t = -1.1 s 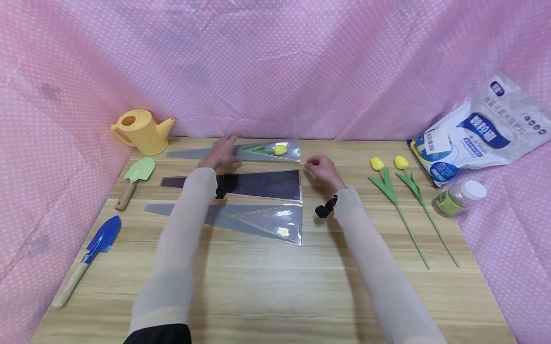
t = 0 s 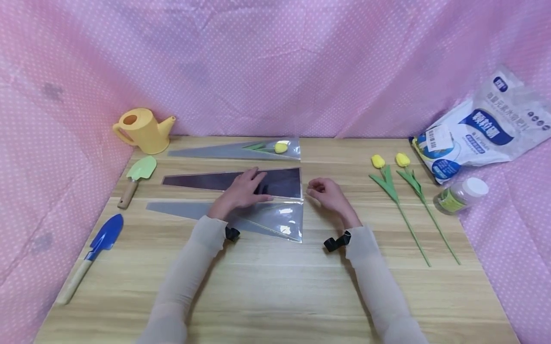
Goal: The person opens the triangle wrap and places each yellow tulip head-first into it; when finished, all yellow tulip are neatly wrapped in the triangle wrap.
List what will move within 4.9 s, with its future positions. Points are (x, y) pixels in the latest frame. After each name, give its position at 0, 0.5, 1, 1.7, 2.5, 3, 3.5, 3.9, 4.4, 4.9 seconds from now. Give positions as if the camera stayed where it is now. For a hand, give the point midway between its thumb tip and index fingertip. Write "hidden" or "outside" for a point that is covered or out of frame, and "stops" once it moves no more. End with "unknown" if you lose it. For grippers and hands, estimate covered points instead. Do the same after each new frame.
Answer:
left hand: (266, 184) (283, 200) (287, 206) (287, 207) (285, 180) (286, 180) (286, 181) (281, 182) stops
right hand: (307, 188) (302, 186) (302, 189) (296, 187) (298, 179) (293, 175) (292, 171) stops

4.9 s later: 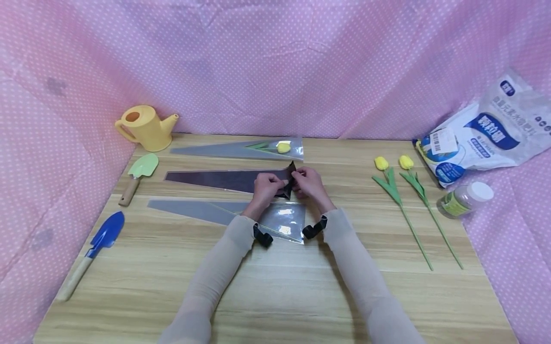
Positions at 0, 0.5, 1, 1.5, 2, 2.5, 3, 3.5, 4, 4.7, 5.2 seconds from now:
right hand: (291, 172) (296, 177) (300, 181) (302, 181) (302, 181) (300, 176) (318, 177) (368, 181) (403, 193) (407, 217) (408, 218)

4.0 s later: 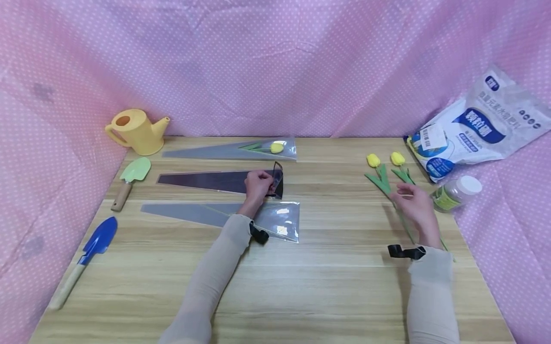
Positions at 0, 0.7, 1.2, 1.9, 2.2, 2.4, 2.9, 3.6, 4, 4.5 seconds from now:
yellow tulip: (393, 201) (393, 201) (394, 201) (392, 199) (391, 198) (388, 197) (382, 194) (378, 188) (372, 186) (367, 180)
right hand: (395, 189) (399, 213) (400, 214) (397, 212) (392, 207) (390, 206) (381, 204) (373, 198) (365, 194) (357, 184)

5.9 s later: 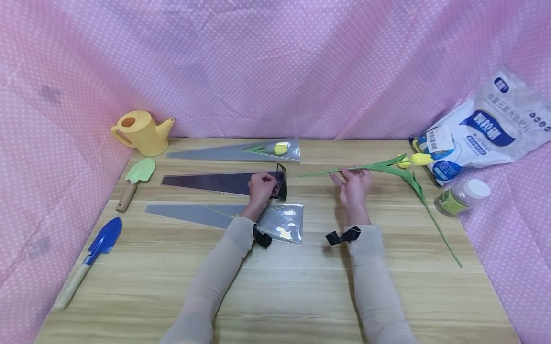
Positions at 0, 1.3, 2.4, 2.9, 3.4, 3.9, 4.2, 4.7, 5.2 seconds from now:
yellow tulip: (360, 168) (344, 168) (320, 171) (313, 173) (309, 174) (302, 175) (299, 176) (294, 177) (289, 178)
right hand: (347, 167) (330, 167) (313, 169) (312, 169) (319, 169) (322, 167) (319, 168) stops

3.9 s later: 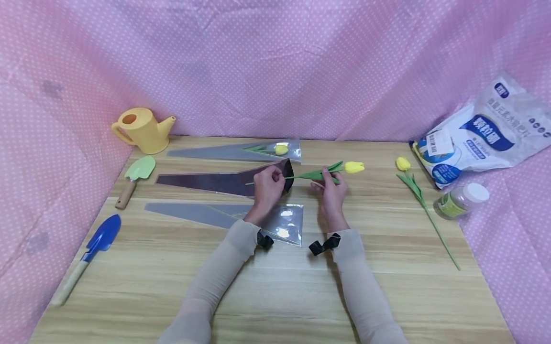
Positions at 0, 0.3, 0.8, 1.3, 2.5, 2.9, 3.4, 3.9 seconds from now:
yellow tulip: (303, 176) (300, 176) (295, 177) (290, 178) (280, 180) (280, 180) (274, 181) (271, 182)
right hand: (323, 168) (320, 168) (314, 170) (317, 170) (315, 172) (315, 171) (308, 173) (305, 174)

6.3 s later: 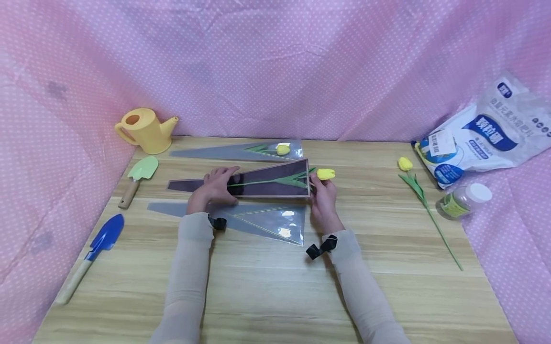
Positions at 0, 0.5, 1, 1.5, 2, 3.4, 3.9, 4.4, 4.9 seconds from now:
yellow tulip: (277, 180) (278, 179) (280, 178) (280, 178) (273, 178) (250, 180) (246, 181) (241, 182) (239, 179)
right hand: (313, 173) (315, 172) (316, 172) (319, 170) (322, 171) (312, 173) (307, 175) (302, 186) (299, 187)

